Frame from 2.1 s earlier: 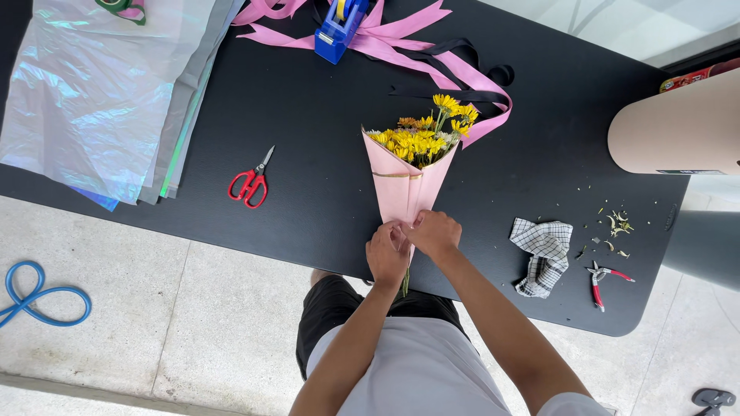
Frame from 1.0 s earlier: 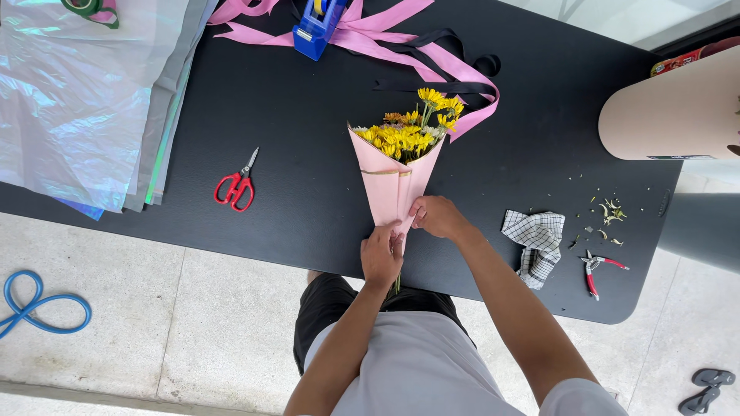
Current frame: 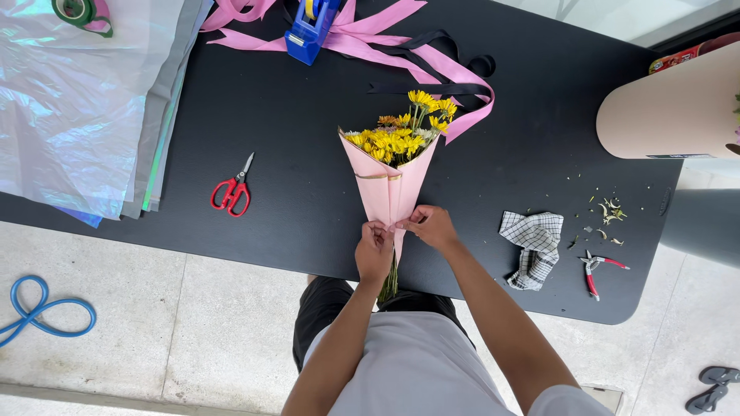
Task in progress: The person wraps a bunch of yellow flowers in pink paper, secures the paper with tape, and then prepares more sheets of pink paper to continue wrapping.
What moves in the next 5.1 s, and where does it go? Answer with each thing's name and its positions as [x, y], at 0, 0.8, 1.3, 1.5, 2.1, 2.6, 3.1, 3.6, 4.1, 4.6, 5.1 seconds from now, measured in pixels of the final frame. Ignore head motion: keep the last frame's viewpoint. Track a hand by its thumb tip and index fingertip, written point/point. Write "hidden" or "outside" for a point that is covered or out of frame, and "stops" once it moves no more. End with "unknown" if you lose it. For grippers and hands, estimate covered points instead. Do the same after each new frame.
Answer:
yellow flower bouquet wrapped in pink paper: [392, 179] [392, 179] [393, 176] [392, 174] [395, 173] [441, 176] [469, 165] [482, 161] [499, 161] [528, 160] [524, 145]
left hand: [392, 229]/[384, 228] [381, 234]/[370, 228] [380, 240]/[372, 229] [371, 247]/[374, 231] [403, 225]/[382, 211] [436, 229]/[420, 196] [460, 227]/[441, 188] [472, 224]/[448, 176] [492, 228]/[464, 170] [507, 222]/[466, 167] [634, 370]/[650, 367]
right hand: [398, 226]/[411, 226] [403, 235]/[409, 235] [382, 257]/[407, 231] [378, 251]/[404, 234] [379, 256]/[384, 257] [387, 263]/[401, 252] [445, 240]/[437, 248] [426, 263]/[428, 272] [431, 262]/[447, 241] [460, 230]/[483, 204] [476, 205]/[489, 186]

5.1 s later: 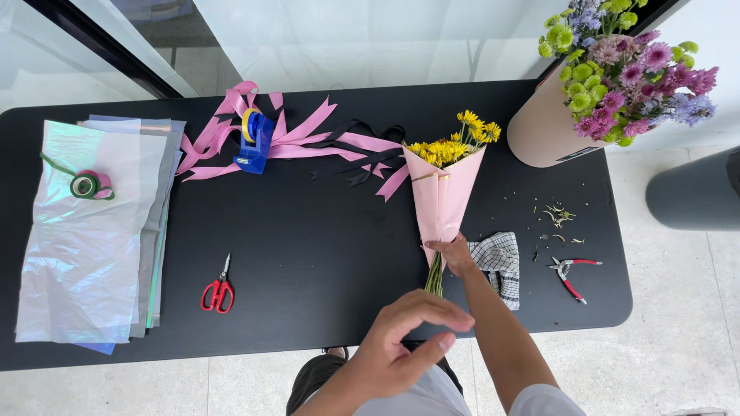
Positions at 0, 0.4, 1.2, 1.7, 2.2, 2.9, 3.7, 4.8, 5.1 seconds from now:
yellow flower bouquet wrapped in pink paper: [444, 185] [444, 189] [387, 210] stops
pink paper sheet with gold edge: hidden hidden hidden hidden [117, 282] [117, 282] [130, 243] [147, 245] [136, 239]
stack of iridescent wrapping sheets: [95, 229] [95, 229] [95, 229] [95, 229] [88, 227] [44, 230] [64, 224] [84, 221] [95, 220]
left hand: [453, 334]/[465, 329] outside [154, 345]/[153, 342] [136, 290]/[112, 275] [92, 276]/[94, 277] [33, 274]/[41, 277] [57, 269]/[61, 270] [115, 274]/[102, 248] [107, 265]/[108, 249]
right hand: [424, 245]/[433, 226] [433, 246]/[454, 240] [326, 255]/[327, 238] [196, 318]/[193, 308] [180, 325]/[179, 317] [131, 300]/[150, 289] [152, 281]/[161, 284] [167, 259]/[178, 260] [170, 252]/[180, 254]

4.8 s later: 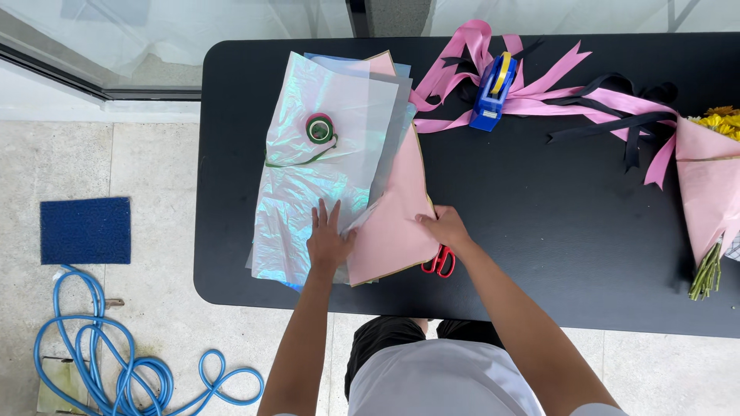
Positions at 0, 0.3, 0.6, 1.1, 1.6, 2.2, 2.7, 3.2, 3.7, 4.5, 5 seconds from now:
pink paper sheet with gold edge: [395, 202] [405, 196] [451, 204] [534, 234] [581, 279] [587, 256] [593, 270] [600, 275] [609, 259] [644, 261] [584, 238]
red-handled scissors: [439, 262] [439, 262] [439, 262] [439, 262] [425, 256] [400, 254] stops
left hand: [354, 229]/[339, 201] [337, 218]/[333, 202] [337, 211]/[333, 197] [387, 221]/[357, 198] [463, 277]/[457, 251] [471, 268]/[457, 241] [641, 246]/[629, 270] [641, 279]/[636, 286] [642, 313]/[641, 315] [633, 331]/[623, 336] [467, 293]/[466, 300]
right hand: [416, 220]/[418, 221] [443, 214]/[443, 217] [512, 239]/[517, 247] [637, 277]/[641, 282] [677, 265]/[684, 261] [684, 248]/[678, 246] [672, 290]/[677, 284] [664, 318]/[678, 313] [692, 307]/[675, 289] [645, 271]/[644, 225] [692, 244]/[692, 227]

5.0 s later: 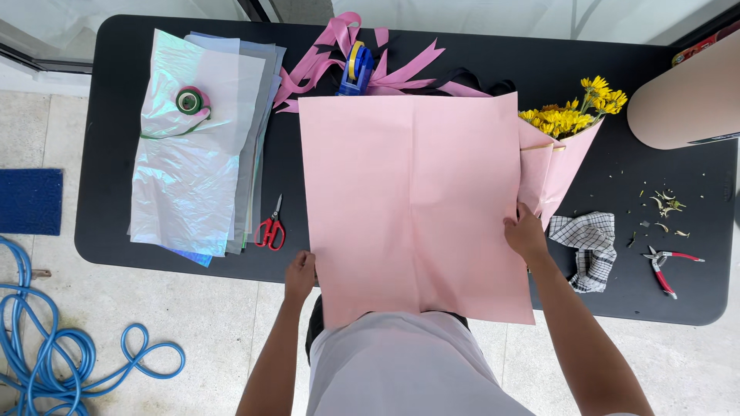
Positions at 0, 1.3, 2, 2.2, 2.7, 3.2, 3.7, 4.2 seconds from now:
pink paper sheet with gold edge: [414, 210] [389, 215] [374, 207] [362, 214] [358, 243] [379, 230] [382, 196] [380, 195]
left hand: [313, 256]/[316, 263] [284, 232]/[280, 223] [273, 233]/[271, 209] [256, 250]/[254, 229] [228, 234]/[238, 228] [299, 205]/[317, 216] [361, 196]/[355, 200] [355, 181]/[348, 178]
right hand: [503, 220]/[510, 206] [466, 296]/[454, 291] [445, 285]/[443, 275] [454, 296]/[436, 287] [452, 319]/[431, 308] [452, 213]/[461, 229] [429, 172]/[435, 180] [444, 213]/[452, 210]

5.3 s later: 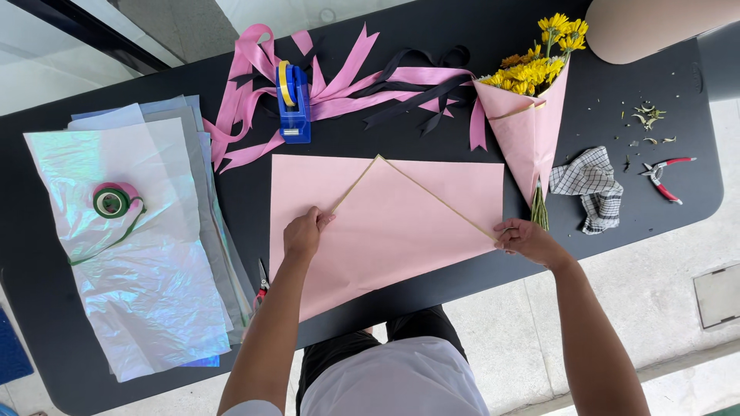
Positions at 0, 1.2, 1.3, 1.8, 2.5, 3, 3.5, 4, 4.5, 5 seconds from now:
pink paper sheet with gold edge: [382, 229] [394, 226] [395, 225] [400, 224] [384, 229] [380, 234] [373, 236] [374, 232] [370, 230] [367, 230]
left hand: [333, 214]/[321, 220] [263, 289]/[240, 280] [270, 296]/[241, 291] [308, 314]/[289, 297] [288, 303]/[289, 322] [294, 325]/[292, 329] [285, 330]/[231, 335] [386, 262]/[378, 228] stops
right hand: [500, 249]/[494, 230] [494, 223]/[497, 230] [494, 224]/[496, 232] [498, 221]/[500, 228] [488, 220]/[491, 227] [477, 218]/[481, 222] [467, 215]/[476, 218] [468, 217]/[472, 217] stops

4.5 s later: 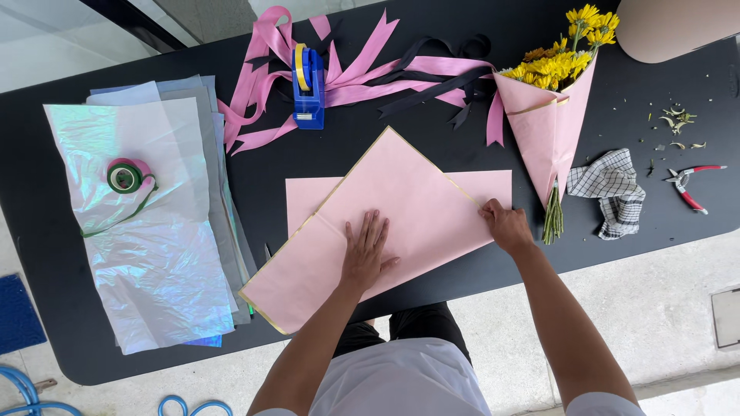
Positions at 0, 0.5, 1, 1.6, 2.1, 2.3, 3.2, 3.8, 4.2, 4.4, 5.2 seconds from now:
pink paper sheet with gold edge: [382, 222] [379, 222] [382, 223] [379, 224] [381, 220] [381, 218] [395, 212] [378, 216] [351, 225] [339, 234] [350, 240]
left hand: [399, 258]/[389, 221] [398, 258]/[386, 222] [402, 270]/[387, 222] [360, 268]/[347, 241] [321, 299]/[309, 275] [316, 308]/[303, 283] [371, 285]/[366, 249] [388, 280]/[383, 246] [351, 269]/[352, 264] [293, 287]/[308, 279] [306, 287]/[309, 295]
right hand: [484, 212]/[488, 213] [482, 210]/[485, 210] [455, 217]/[459, 202] [400, 242]/[416, 212] [460, 206]/[487, 181] [485, 196]/[515, 176] [478, 230]/[482, 236] [430, 252]/[440, 245] [342, 278]/[342, 277] [338, 287]/[336, 283] [373, 263]/[376, 234]

